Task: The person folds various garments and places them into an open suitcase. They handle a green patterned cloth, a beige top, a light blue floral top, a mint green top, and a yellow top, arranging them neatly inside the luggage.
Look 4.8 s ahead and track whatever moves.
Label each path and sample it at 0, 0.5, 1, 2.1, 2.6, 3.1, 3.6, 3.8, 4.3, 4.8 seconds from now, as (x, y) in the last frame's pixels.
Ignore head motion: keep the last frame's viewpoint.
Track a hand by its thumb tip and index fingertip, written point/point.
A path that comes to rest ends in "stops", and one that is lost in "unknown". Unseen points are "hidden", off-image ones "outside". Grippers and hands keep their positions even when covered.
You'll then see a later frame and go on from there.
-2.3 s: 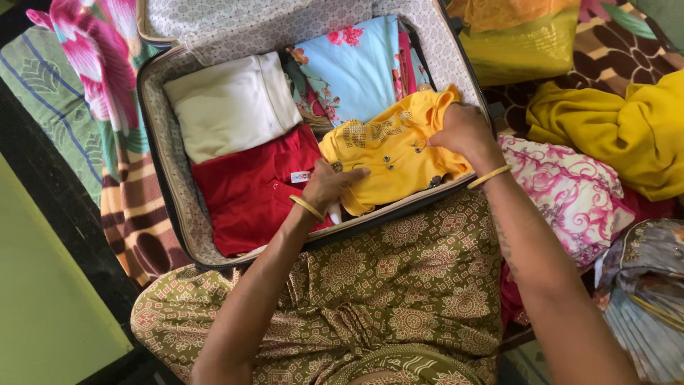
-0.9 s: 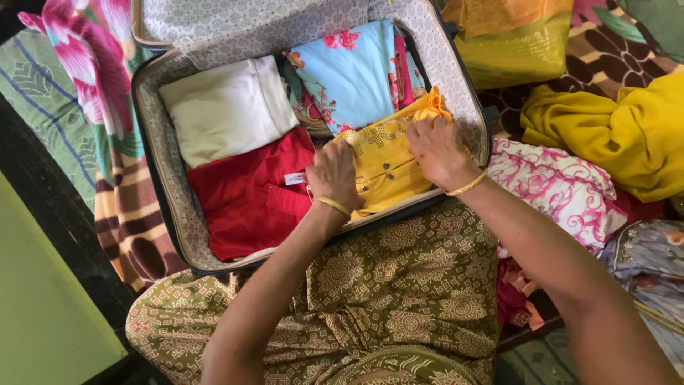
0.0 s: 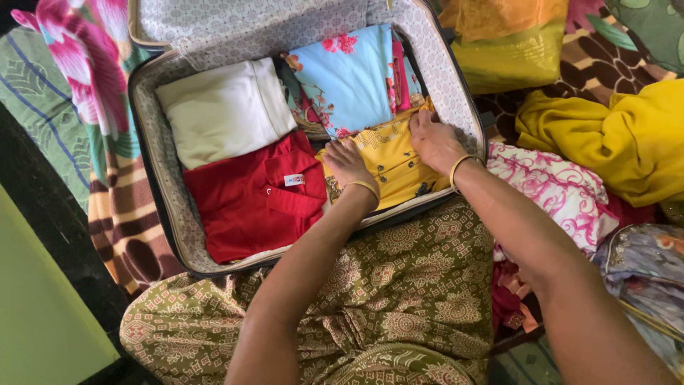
left hand: (357, 162)/(347, 135) (365, 173)/(365, 144) (380, 199)/(385, 147) (354, 207)/(361, 151) (375, 167)/(353, 149) (376, 207)/(377, 159) (375, 216)/(374, 145) (378, 215)/(375, 143) (391, 212)/(379, 144) (389, 212)/(378, 138)
right hand: (425, 139)/(421, 120) (442, 136)/(432, 134) (422, 145)/(418, 138) (434, 155)/(434, 156) (426, 132)/(426, 129) (431, 146)/(420, 118) (436, 158)/(408, 120) (434, 162)/(411, 119) (435, 147)/(426, 122) (438, 150)/(426, 128)

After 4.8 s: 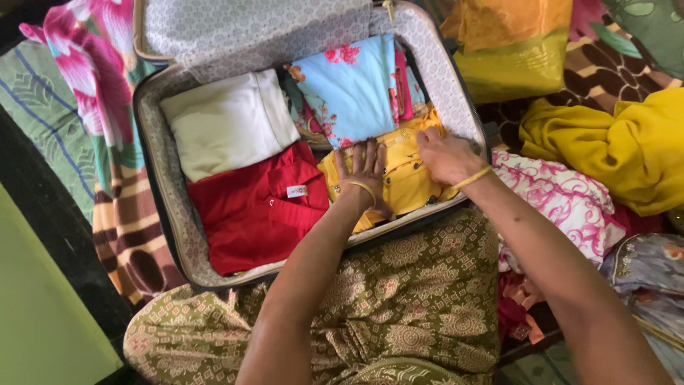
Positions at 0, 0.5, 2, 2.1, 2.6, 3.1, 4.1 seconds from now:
left hand: (390, 218)/(379, 144) (394, 216)/(379, 141) (421, 196)/(383, 141) (421, 196)/(383, 141) (383, 185)/(382, 160) (374, 201)/(370, 191) (354, 211)/(357, 152)
right hand: (439, 155)/(427, 134) (427, 166)/(422, 155) (428, 169)/(425, 158) (428, 168)/(425, 157) (442, 167)/(441, 163) (440, 173)/(440, 174) (425, 157)/(414, 129)

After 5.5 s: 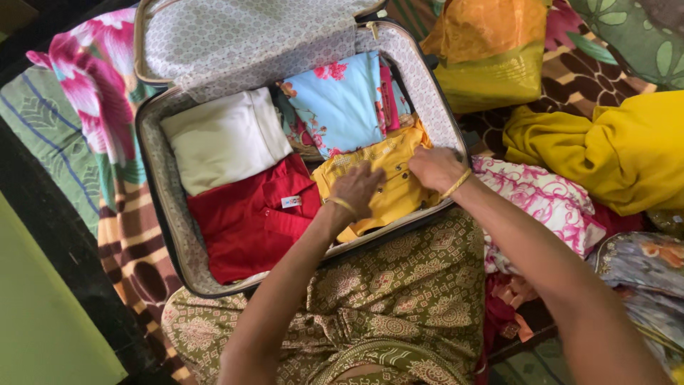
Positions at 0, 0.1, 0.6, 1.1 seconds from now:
left hand: (364, 205)/(376, 178) (349, 207)/(350, 171) (347, 224)/(348, 183) (333, 168)/(329, 164)
right hand: (427, 175)/(425, 171) (426, 172)/(424, 168) (420, 166)/(420, 161) (419, 154)/(417, 149)

